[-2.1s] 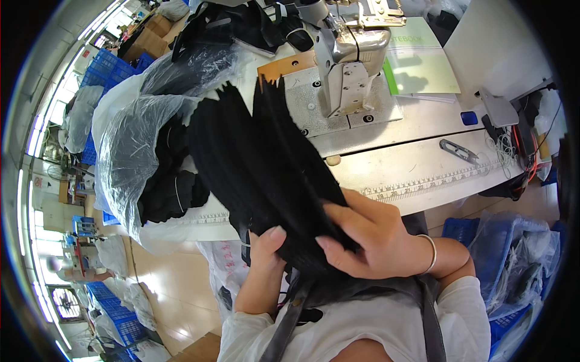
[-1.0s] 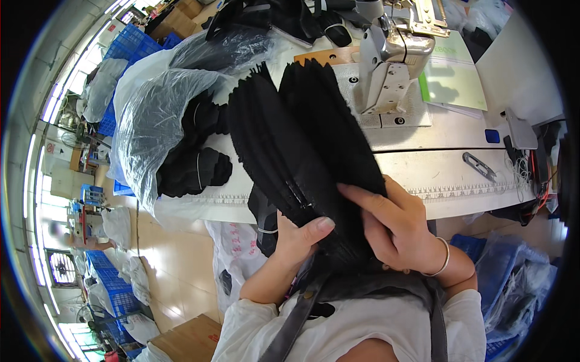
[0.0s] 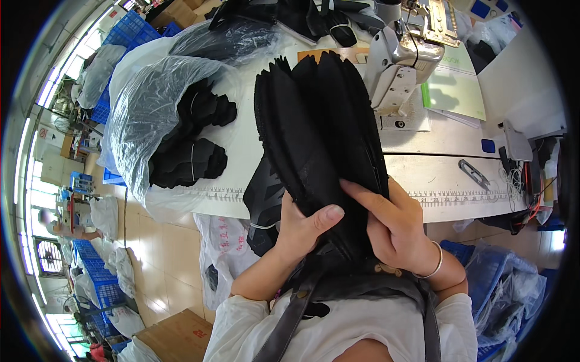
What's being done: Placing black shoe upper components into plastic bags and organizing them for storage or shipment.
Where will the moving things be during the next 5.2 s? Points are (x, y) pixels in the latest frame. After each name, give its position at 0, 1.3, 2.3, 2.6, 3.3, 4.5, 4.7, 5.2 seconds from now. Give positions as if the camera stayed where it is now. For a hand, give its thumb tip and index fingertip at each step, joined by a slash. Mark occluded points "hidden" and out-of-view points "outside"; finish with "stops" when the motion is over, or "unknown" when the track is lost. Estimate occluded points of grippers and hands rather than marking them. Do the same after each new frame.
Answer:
stack of black shoe uppers: (319, 154) (322, 152) (319, 151) (321, 153) (321, 153) (330, 149) (325, 141) (336, 143)
white rubber band: hidden hidden hidden hidden hidden (350, 251) (350, 251) (364, 252)
left hand: (339, 212)/(331, 167) (338, 198)/(330, 163) (340, 223)/(325, 164) (344, 213)/(329, 168) (340, 215)/(320, 161) (310, 175)/(326, 149) (354, 183)/(328, 147) (356, 220)/(327, 168)
right hand: (366, 218)/(354, 178) (350, 223)/(350, 174) (351, 231)/(345, 184) (359, 225)/(350, 188) (367, 200)/(352, 165) (369, 190)/(367, 175) (361, 204)/(374, 141) (378, 192)/(387, 146)

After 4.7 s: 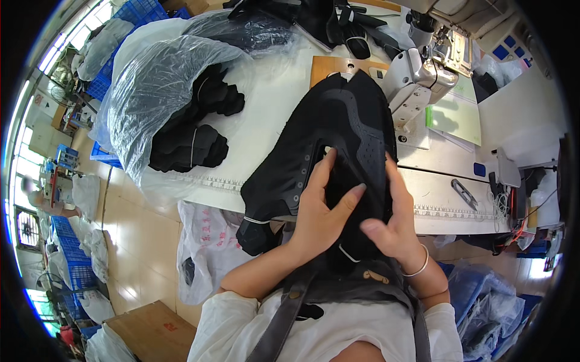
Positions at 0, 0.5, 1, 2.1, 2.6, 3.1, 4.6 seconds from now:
stack of black shoe uppers: (335, 145) (348, 148) (339, 170) (333, 140) (326, 155) (337, 159) (313, 158)
white rubber band: (348, 254) (362, 255) (375, 256) hidden (347, 251) (371, 244) (352, 213)
white rubber band: (256, 221) (256, 221) (304, 255) hidden hidden hidden (303, 218)
left hand: (357, 189)/(334, 152) (357, 223)/(338, 170) (294, 169)/(277, 137) (338, 196)/(331, 170) (342, 181)/(350, 147) (351, 143)/(352, 140) (289, 97)/(312, 114)
right hand: (364, 209)/(384, 151) (381, 199)/(393, 157) (387, 211)/(386, 169) (370, 184)/(386, 137) (340, 239)/(367, 164) (377, 227)/(374, 176) (367, 277)/(368, 266)

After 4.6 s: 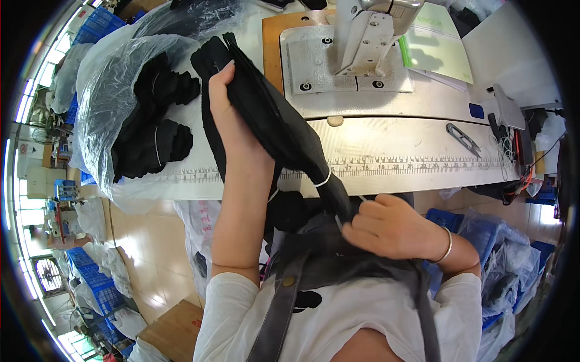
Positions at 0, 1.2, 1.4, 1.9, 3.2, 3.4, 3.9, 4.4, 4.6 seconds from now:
stack of black shoe uppers: (270, 127) (285, 118) (282, 127) (291, 131) (303, 115) stops
white rubber band: (324, 180) (425, 151) (433, 148) (506, 135) hidden hidden hidden hidden hidden
left hand: (226, 69)/(258, 79) (224, 80)/(251, 65) (224, 88)/(253, 72) (232, 95)/(266, 74) (271, 108)/(308, 93) (268, 112)/(306, 93) (265, 114)/(304, 97) stops
right hand: (364, 246)/(361, 235) (389, 157)/(394, 148) (432, 156)/(442, 150) (504, 141)/(507, 139) (342, 187)/(349, 125) (340, 202)/(347, 126) (375, 135)/(361, 94) (339, 177)/(351, 120) (344, 172)/(349, 121)

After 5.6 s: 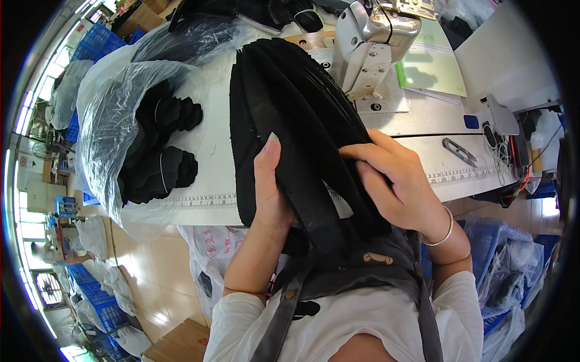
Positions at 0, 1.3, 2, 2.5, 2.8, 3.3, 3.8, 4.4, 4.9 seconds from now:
stack of black shoe uppers: (304, 145) (310, 137) (300, 158) (286, 136) (347, 129) (349, 134) (305, 153) (311, 150) (308, 160)
white rubber band: hidden hidden (280, 246) (286, 248) (285, 247) (282, 244) (279, 240) (295, 237) (295, 246)
left hand: (268, 138)/(307, 118) (303, 127)/(298, 112) (257, 191)/(234, 169) (250, 240)/(273, 179) (354, 242)/(306, 161) (353, 232)/(308, 169) (246, 178)/(273, 166) (280, 189)/(300, 176) (268, 201)/(291, 202)
right hand: (359, 174)/(348, 152) (356, 164)/(359, 155) (355, 160)/(355, 118) (353, 157)/(353, 114) (348, 170)/(352, 132) (343, 169)/(347, 129) (308, 244)/(287, 227) (316, 231)/(301, 219) (337, 248)/(334, 251)

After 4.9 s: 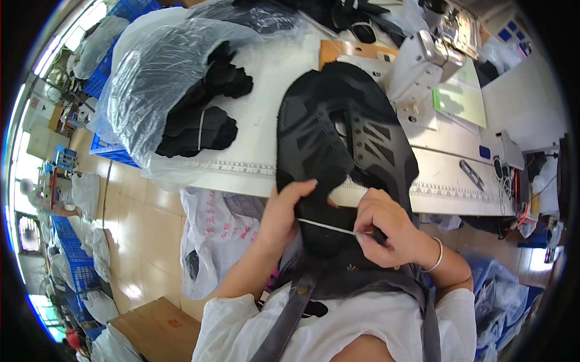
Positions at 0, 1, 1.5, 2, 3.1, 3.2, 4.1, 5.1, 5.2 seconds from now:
stack of black shoe uppers: (344, 154) (317, 134) stops
clear plastic bag of black shoe uppers: (172, 95) (172, 95) (174, 95) (176, 95) (85, 124) (75, 140) (187, 35) (166, 74) (198, 104)
white rubber band: (326, 226) (498, 164) hidden hidden hidden hidden hidden hidden hidden
left hand: (308, 178)/(326, 186) (207, 142)/(163, 102) (138, 128)/(140, 114) (182, 151)/(179, 134) unknown
right hand: (364, 234)/(365, 234) (497, 180)/(498, 171) (406, 150)/(397, 129) (222, 27)/(230, 40) (82, 46)/(81, 37) (80, 50)/(80, 40) (126, 23)/outside outside (182, 91)/(167, 81)

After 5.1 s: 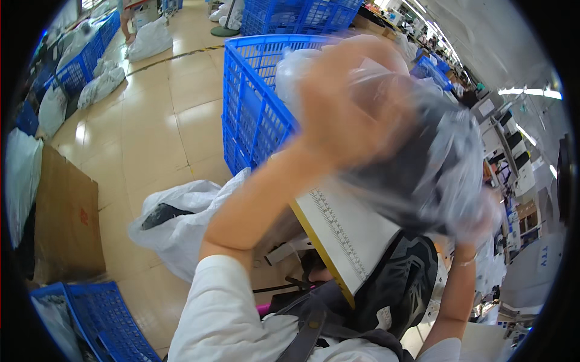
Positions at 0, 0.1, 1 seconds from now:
clear plastic bag of black shoe uppers: (408, 158) (384, 189) (348, 208)
left hand: (392, 76)/(397, 63) (312, 51)/(304, 43) (343, 137)/(323, 110)
right hand: (475, 184)/(484, 173) (418, 204)/(425, 190) (328, 324)/(318, 329)

